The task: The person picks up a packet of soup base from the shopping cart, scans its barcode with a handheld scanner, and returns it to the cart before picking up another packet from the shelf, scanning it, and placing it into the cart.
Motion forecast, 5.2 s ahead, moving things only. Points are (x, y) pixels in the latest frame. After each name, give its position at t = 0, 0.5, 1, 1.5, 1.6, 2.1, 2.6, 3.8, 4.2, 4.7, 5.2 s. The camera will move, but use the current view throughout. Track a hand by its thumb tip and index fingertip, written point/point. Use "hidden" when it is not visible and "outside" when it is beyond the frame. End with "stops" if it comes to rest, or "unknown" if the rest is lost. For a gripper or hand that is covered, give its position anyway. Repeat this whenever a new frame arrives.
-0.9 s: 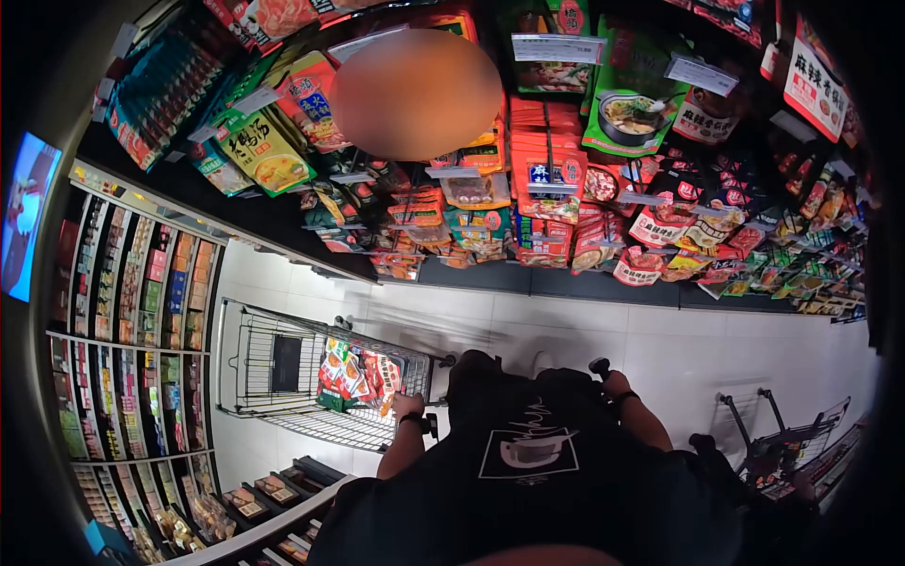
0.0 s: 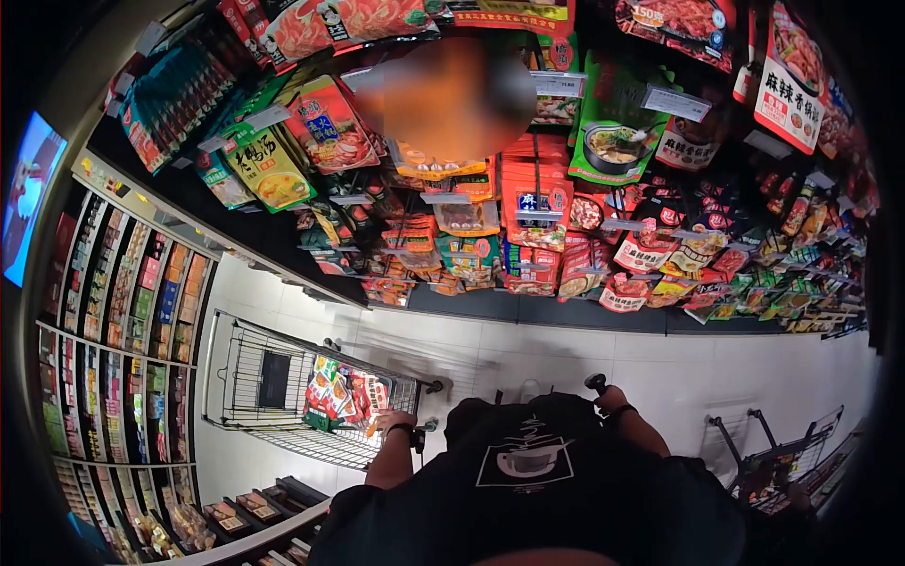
wire shopping cart: (314, 389) (309, 391) (307, 389) (301, 390) (300, 391) (304, 390) (313, 389) (364, 401) (382, 394) (408, 391) (417, 381)
black handheld barcode scanner: (597, 385) (555, 374) (518, 400) (538, 450) (537, 450) (581, 456) (603, 501) (668, 478) (701, 422) (704, 404) (696, 411)
left hand: (410, 418)/(378, 412) (393, 421)/(389, 420) (401, 417)/(401, 423) (405, 417)/(398, 418) (403, 416)/(393, 413) (400, 420)/(382, 407) (405, 425)/(383, 410) (481, 427)/(449, 426) (511, 416)/(483, 408) (548, 459)/(530, 452) (575, 508)/(565, 507)
right hand: (597, 402)/(600, 400) (556, 392)/(560, 387) (520, 419)/(529, 410) (530, 465)/(541, 461) (532, 468)/(540, 464) (572, 470)/(576, 469) (593, 514)/(596, 512) (654, 491)/(658, 493) (692, 438)/(695, 437) (700, 422)/(702, 418) (700, 424)/(702, 422)

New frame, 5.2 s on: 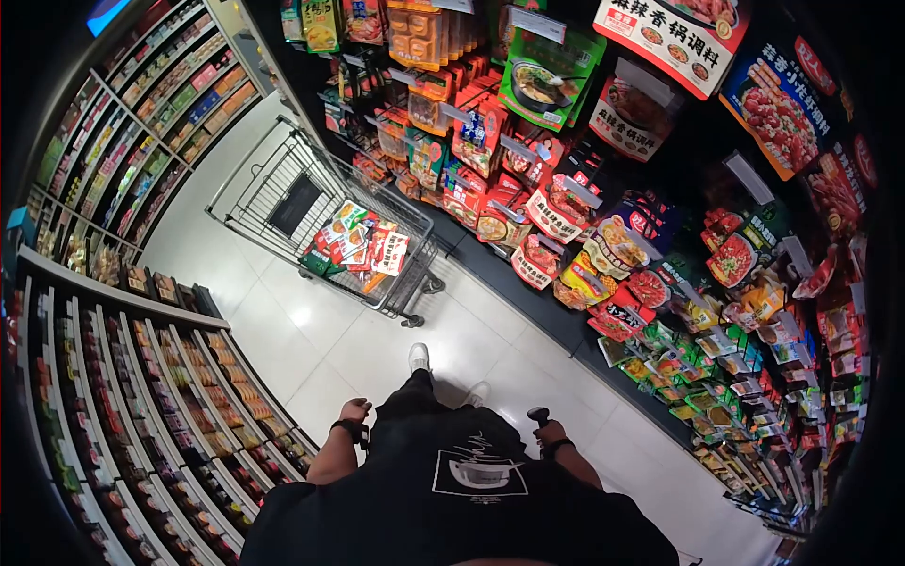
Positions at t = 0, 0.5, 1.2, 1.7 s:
black handheld barcode scanner: (539, 417) (508, 379) (452, 344) (451, 294)
left hand: (370, 404)/(365, 401) (341, 403)/(340, 402) (308, 433)/(309, 432) (284, 394)/(287, 393)
right hand: (535, 433)/(539, 434) (504, 396)/(510, 397) (447, 361)/(451, 365) (444, 305)/(450, 308)

